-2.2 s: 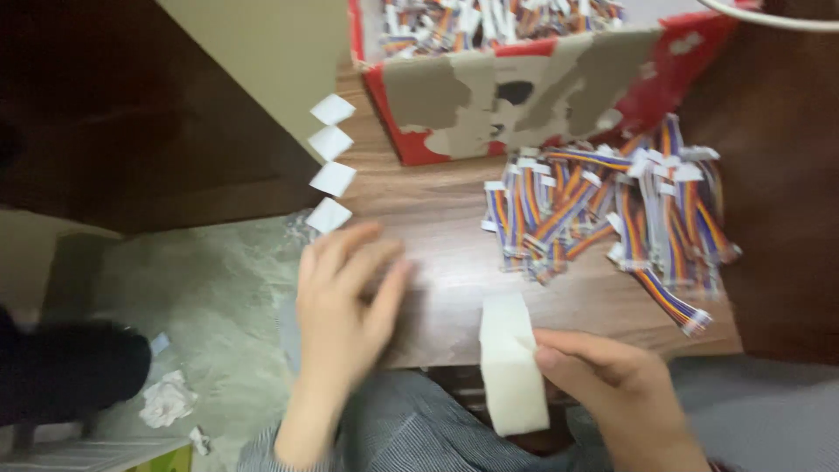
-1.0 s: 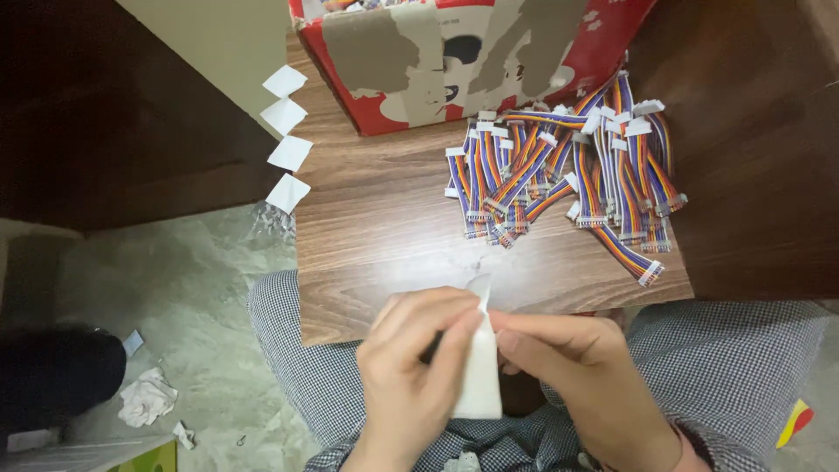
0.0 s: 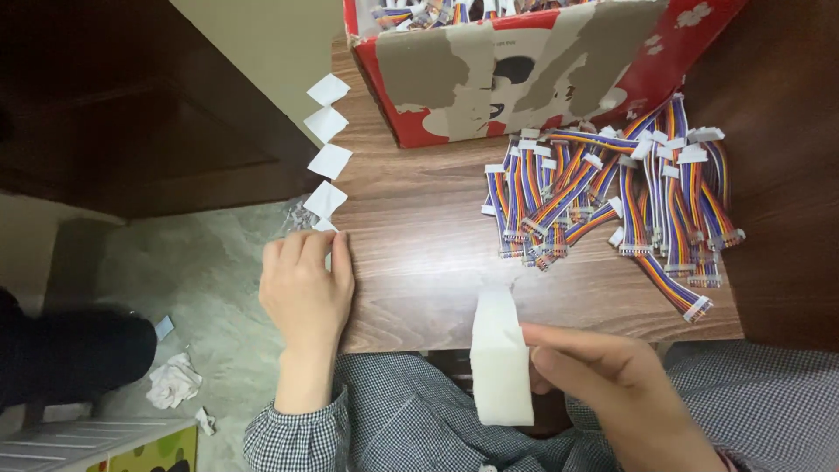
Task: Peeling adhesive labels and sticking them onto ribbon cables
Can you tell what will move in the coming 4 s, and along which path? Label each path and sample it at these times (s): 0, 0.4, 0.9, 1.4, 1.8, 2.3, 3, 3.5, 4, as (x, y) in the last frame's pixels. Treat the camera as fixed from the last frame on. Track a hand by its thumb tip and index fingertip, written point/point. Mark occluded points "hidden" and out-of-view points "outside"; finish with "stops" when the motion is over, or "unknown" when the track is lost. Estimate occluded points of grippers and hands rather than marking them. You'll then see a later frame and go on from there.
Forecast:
label backing strip: (499, 354) (500, 348) (503, 349) (503, 353) (499, 356) (473, 409) (482, 374) (508, 375) (519, 374)
white square label: hidden hidden hidden hidden (504, 301) (353, 292) (318, 274) stops
left hand: (341, 237)/(331, 238) (483, 339)/(487, 313) (510, 346)/(509, 323) (505, 343)/(505, 326) (492, 339)/(492, 315) (331, 301)/(333, 294) (330, 276)/(326, 280) (485, 346)/(487, 327) (503, 343)/(498, 332)
right hand: (542, 363)/(521, 332) (541, 354)/(505, 331) (532, 366)/(503, 338) (528, 370)/(501, 337) (537, 360)/(503, 334) (517, 382)/(481, 360) (531, 369)/(492, 348) (529, 371)/(507, 339) (534, 372)/(523, 322)

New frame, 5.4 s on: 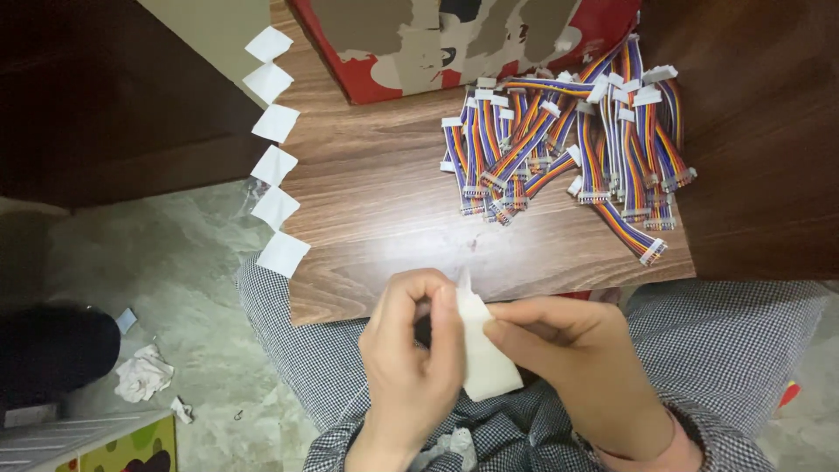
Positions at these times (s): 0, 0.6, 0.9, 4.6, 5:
label backing strip: (482, 344) (440, 371) (499, 342) outside (515, 317)
white square label: (463, 285) (395, 326) (239, 299) (274, 325) (274, 325)
left hand: (451, 302)/(451, 297) (372, 318)/(375, 311) (240, 316)/(233, 306) unknown
right hand: (500, 341)/(485, 320) (470, 366)/(452, 348) (528, 340)/(517, 321) outside (566, 329)/(540, 292)

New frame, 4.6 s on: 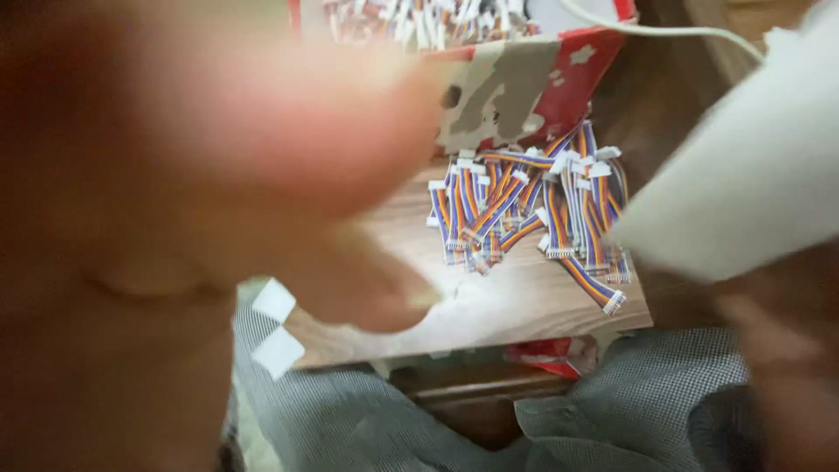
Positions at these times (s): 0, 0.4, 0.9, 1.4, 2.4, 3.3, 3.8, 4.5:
label backing strip: (741, 170) (486, 346) (490, 352) (486, 343) (466, 370) (469, 387) (456, 377) (445, 395)
white square label: hidden hidden hidden (470, 297) (433, 323) (318, 351) (324, 368) (322, 363)
left hand: (179, 324)/outside (470, 345)/(474, 297) (469, 327)/(455, 292) (482, 349)/(477, 333) (418, 324)/(428, 325) (312, 365)/(304, 359) (370, 408)/(330, 363) (435, 382)/(429, 373)
right hand: (773, 333)/(807, 259) (530, 360)/(509, 330) (518, 356)/(504, 340) (497, 371)/(493, 338) (486, 371)/(479, 354) (493, 382)/(484, 376) (483, 374)/(467, 364) (457, 406)/(450, 384)

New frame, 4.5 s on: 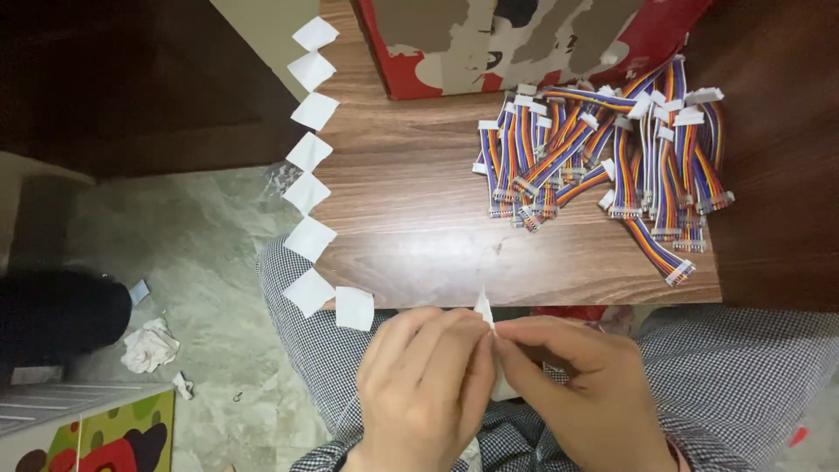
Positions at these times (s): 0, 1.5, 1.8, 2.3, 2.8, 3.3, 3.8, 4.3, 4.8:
label backing strip: (496, 351) (547, 333) (533, 331) (513, 330) (512, 332) (515, 357) (535, 369) (570, 305) (538, 326)
white square label: (482, 308) (401, 299) stops
white square label: hidden hidden hidden hidden (509, 298) (524, 300) (346, 263) (456, 296) (456, 295)
left hand: (488, 338)/(484, 328) (405, 310)/(398, 301) (471, 384)/(413, 298) (503, 333)/(502, 316) (509, 327)/(510, 322) (519, 326)/(513, 313) (299, 260)/(308, 263) (460, 307)/(452, 301) (467, 335)/(464, 305)
right hand: (504, 361)/(498, 336) (584, 336)/(567, 324) (568, 332)/(550, 318) (534, 360)/(525, 326) (525, 367)/(515, 329) (527, 358)/(510, 330) (568, 369)/(564, 357) (620, 315)/(592, 297) (571, 341)/(569, 307)

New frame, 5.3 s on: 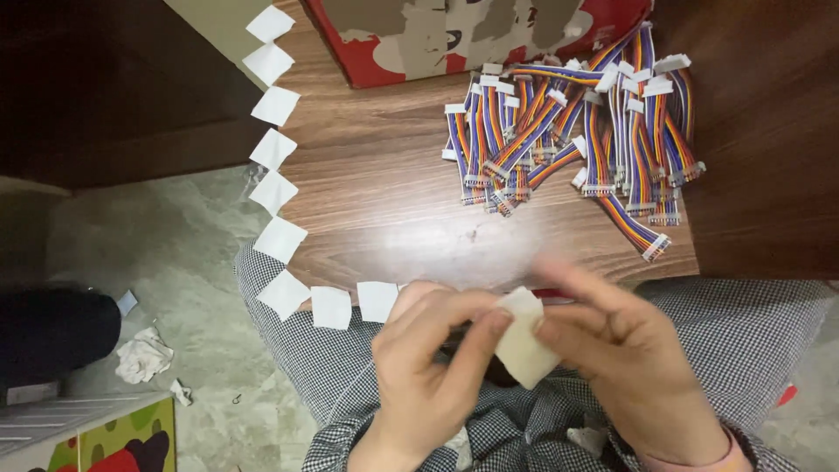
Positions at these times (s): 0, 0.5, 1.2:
label backing strip: (524, 337) (519, 305) (516, 304)
left hand: (506, 317)/(504, 306) (521, 320)/(521, 298) (505, 309)/(505, 295)
right hand: (549, 334)/(539, 270) (546, 324)/(532, 300) (527, 333)/(523, 309)

